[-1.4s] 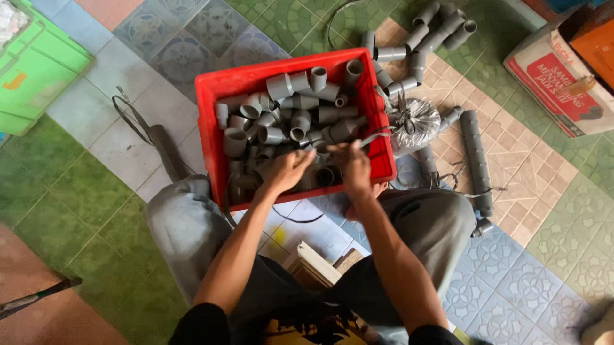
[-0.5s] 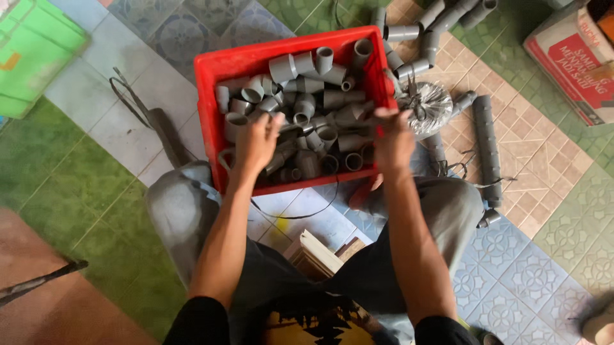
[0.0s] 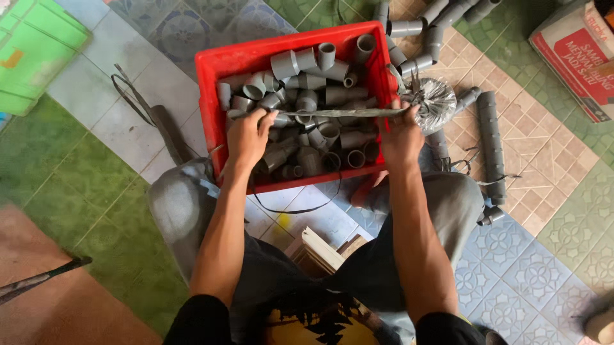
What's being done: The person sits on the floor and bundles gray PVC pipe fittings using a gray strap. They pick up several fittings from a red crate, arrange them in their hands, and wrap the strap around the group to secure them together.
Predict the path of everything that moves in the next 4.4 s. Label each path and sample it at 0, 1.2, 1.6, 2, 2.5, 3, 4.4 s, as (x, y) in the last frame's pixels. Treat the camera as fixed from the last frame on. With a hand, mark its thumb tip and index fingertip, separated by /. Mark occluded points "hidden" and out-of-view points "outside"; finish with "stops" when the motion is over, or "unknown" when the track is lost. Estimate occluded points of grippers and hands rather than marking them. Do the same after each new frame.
left hand: (277, 115)/(274, 121) (307, 134)/(302, 142) (302, 132)/(300, 140) (323, 135)/(321, 143) (346, 139)/(346, 143) (409, 119)/(401, 129) (378, 126)/(375, 136)
right hand: (402, 112)/(399, 102) (380, 109)/(371, 107) (361, 116)/(374, 103) (325, 125)/(320, 132) (366, 123)/(364, 123) (406, 114)/(412, 117) (425, 119)/(443, 114)

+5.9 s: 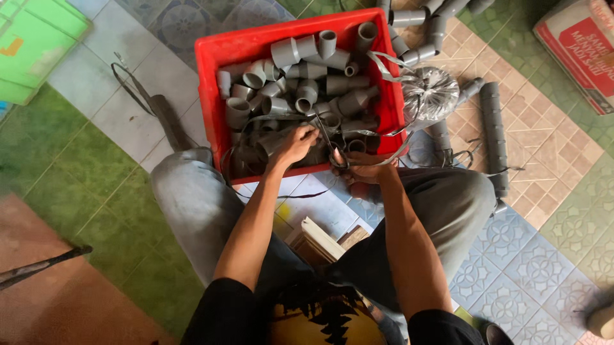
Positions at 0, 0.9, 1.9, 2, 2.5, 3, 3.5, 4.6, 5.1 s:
left hand: (316, 130)/(318, 136) (317, 139)/(317, 144) (319, 147)/(319, 153) (319, 148)/(319, 153) (321, 145)/(321, 150) (331, 139)/(332, 142) (385, 115)/(386, 120) (410, 103)/(407, 105) (333, 118)/(335, 119)
right hand: (330, 158)/(335, 170) (325, 158)/(331, 178) (337, 168)/(335, 175) (342, 182)/(344, 170) (345, 182)/(346, 174) (365, 145)/(356, 144) (399, 128)/(397, 126) (420, 102)/(427, 101) (334, 123)/(340, 121)

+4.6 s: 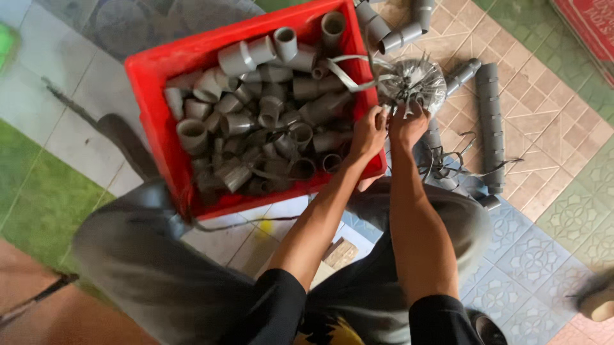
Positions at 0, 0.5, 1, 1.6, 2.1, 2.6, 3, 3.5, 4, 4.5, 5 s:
left hand: (385, 110)/(384, 110) (297, 137)/(301, 135) (277, 109)/(278, 112) (286, 92)/(271, 95) (281, 110)/(265, 96) (291, 165)/(277, 127) (287, 164)/(272, 166) (267, 146)/(287, 172) (235, 147)/(252, 153) (234, 151)/(257, 146) (239, 150)/(250, 142)
right hand: (399, 103)/(408, 101) (296, 150)/(305, 143) (282, 138)/(284, 141) (283, 90)/(283, 103) (293, 102)/(291, 117) (293, 121)/(277, 124) (306, 132)/(291, 127) (290, 120)/(297, 131) (302, 142)/(294, 126) (279, 163)/(283, 156) (272, 162)/(275, 157)

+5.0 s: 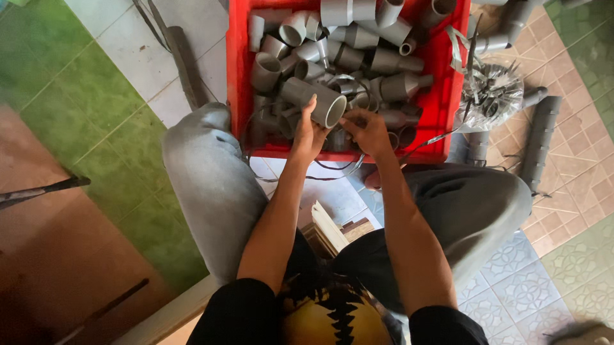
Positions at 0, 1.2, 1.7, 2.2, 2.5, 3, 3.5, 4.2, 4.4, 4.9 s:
left hand: (314, 97)/(320, 95) (291, 76)/(299, 81) (287, 79)/(298, 84) (292, 81)/(303, 85) (295, 81)/(307, 86) (322, 87)/(324, 87) (346, 107)/(341, 101) (307, 77)/(313, 78) (305, 67)/(329, 72) (322, 58)/(333, 65)
right hand: (340, 120)/(343, 117) (388, 125)/(384, 122) (401, 124)/(393, 122) (392, 120)/(385, 116) (380, 119)/(375, 110) (345, 131)/(367, 94) (335, 144)/(367, 82) (337, 138)/(352, 100) (338, 133)/(353, 102) (339, 135)/(366, 94)

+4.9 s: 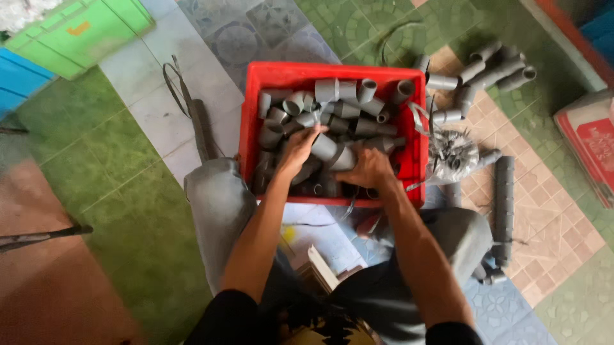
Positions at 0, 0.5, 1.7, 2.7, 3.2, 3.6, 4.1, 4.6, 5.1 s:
left hand: (318, 121)/(326, 126) (317, 121)/(319, 131) (251, 87)/(272, 91) (252, 84)/(259, 81) (318, 115)/(324, 115) (315, 123)/(322, 133) (301, 101)/(302, 108) (284, 87)/(291, 89) (316, 179)/(311, 165)
right hand: (333, 181)/(353, 150) (342, 174)/(359, 149) (348, 171)/(354, 148) (344, 170)/(357, 150) (347, 171)/(356, 148) (340, 172)/(350, 153) (328, 166)/(340, 152) (311, 162)/(318, 158) (318, 139)/(326, 147)

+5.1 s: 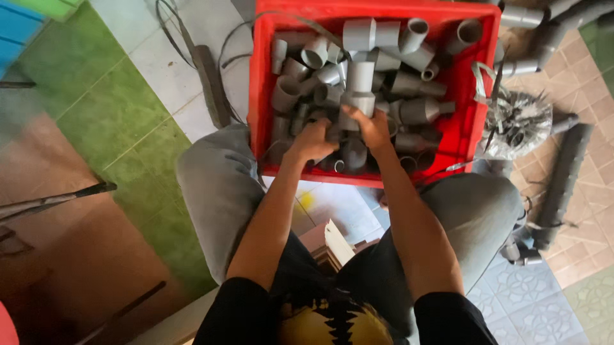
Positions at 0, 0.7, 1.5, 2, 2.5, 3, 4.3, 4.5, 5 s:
left hand: (337, 149)/(333, 131) (349, 158)/(339, 125) (366, 140)/(342, 112) (362, 147)/(339, 110) (305, 75)/(322, 82) (313, 85)/(332, 101) (317, 105)/(337, 111) (302, 104)/(326, 110) (284, 87)/(312, 97)
right hand: (342, 104)/(351, 113) (370, 86)/(374, 98) (350, 97)/(358, 98) (346, 109)/(350, 110) (339, 150)/(344, 137) (361, 163)/(369, 137) (322, 144)/(329, 130) (338, 136)/(339, 127) (323, 169)/(329, 160)

